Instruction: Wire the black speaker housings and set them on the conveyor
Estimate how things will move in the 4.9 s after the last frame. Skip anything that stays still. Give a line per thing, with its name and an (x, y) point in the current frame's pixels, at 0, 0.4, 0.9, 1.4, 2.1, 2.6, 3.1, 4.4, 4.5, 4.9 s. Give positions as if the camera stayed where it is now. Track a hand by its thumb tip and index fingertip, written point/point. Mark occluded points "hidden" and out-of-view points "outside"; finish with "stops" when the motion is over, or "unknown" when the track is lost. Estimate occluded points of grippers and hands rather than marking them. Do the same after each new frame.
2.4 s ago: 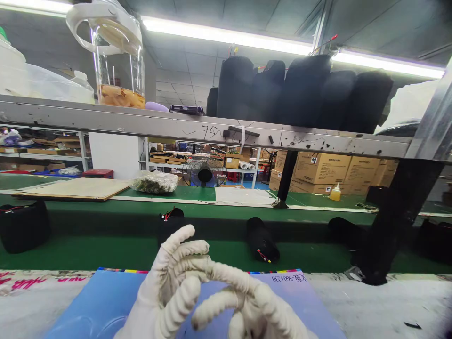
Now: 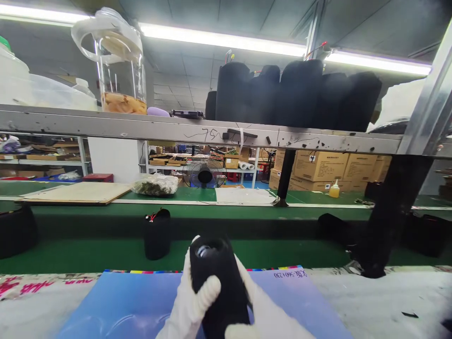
black speaker housing with wires: (220, 286) (238, 301) (237, 303) (238, 303) (245, 308) (244, 306) (244, 302) (232, 301) (235, 300) (239, 292)
left hand: (213, 269)/(198, 239) (245, 311)/(217, 260) (241, 315)/(224, 263) (229, 289)/(227, 264) (237, 314)/(229, 273) (244, 326)/(226, 259) (238, 296)/(232, 263) (213, 272)/(218, 283) (213, 269)/(218, 266) (226, 288)/(219, 254)
right hand: (235, 324)/(232, 250) (254, 295)/(238, 272) unknown

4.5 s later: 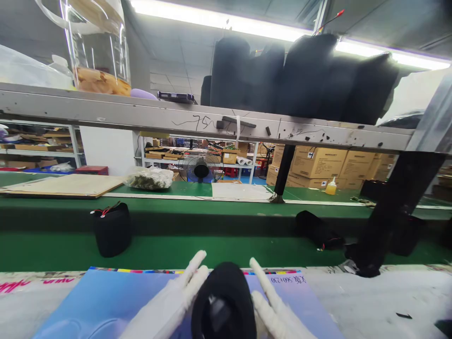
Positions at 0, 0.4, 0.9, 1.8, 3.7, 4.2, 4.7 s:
black speaker housing with wires: (224, 303) (229, 294) (225, 298) (223, 292) (226, 310) (214, 307) (215, 304)
left hand: (203, 270)/(208, 265) (215, 291)/(210, 253) (209, 325)/(216, 327) (218, 331)/outside unknown

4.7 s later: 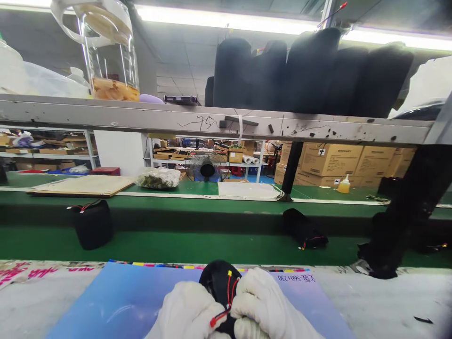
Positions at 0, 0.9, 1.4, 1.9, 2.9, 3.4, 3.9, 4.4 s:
right hand: (234, 314)/(235, 316) (226, 302)/(228, 304) (235, 314)/(234, 323) (267, 306)/(250, 309) (238, 295)/(241, 310) (250, 274)/(251, 284) (246, 301)/(240, 310) (244, 306)/(240, 317)

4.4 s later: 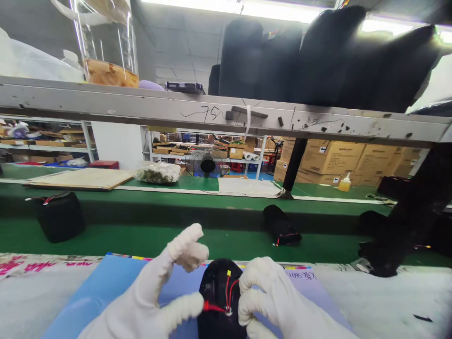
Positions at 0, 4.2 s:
black speaker housing with wires: (222, 299) (210, 298)
left hand: (202, 290)/(210, 261) (182, 280)/(184, 250)
right hand: (249, 306)/(244, 317) (258, 302)/(241, 307)

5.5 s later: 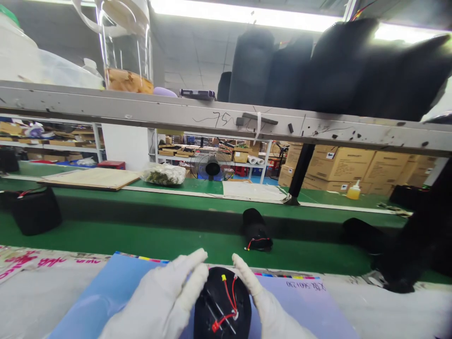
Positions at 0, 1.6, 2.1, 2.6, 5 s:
black speaker housing with wires: (222, 304) (155, 231) stops
black speaker housing with wires: (256, 230) (228, 322) (237, 325) (246, 328) (223, 324)
left hand: (200, 280)/(202, 262) (230, 318)/(212, 258) unknown
right hand: (238, 280)/(228, 258) outside/(234, 283) unknown

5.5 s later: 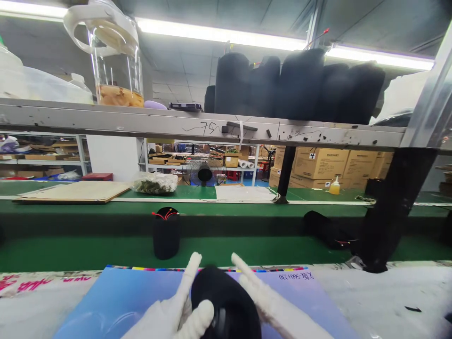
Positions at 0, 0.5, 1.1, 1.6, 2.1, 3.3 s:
black speaker housing with wires: (225, 304) (214, 292) (212, 300) (211, 294) (210, 290) (210, 287)
left hand: (203, 293)/(202, 255) (208, 283)/(201, 255) (221, 332)/(196, 248) (214, 327)/(183, 245) (199, 318)/(206, 303) (201, 323)/(203, 326)
right hand: (238, 273)/(230, 253) (235, 330)/(233, 275) (219, 304)/(212, 296) (247, 258)/(241, 250) (226, 318)/(222, 292) (215, 329)/(209, 301)

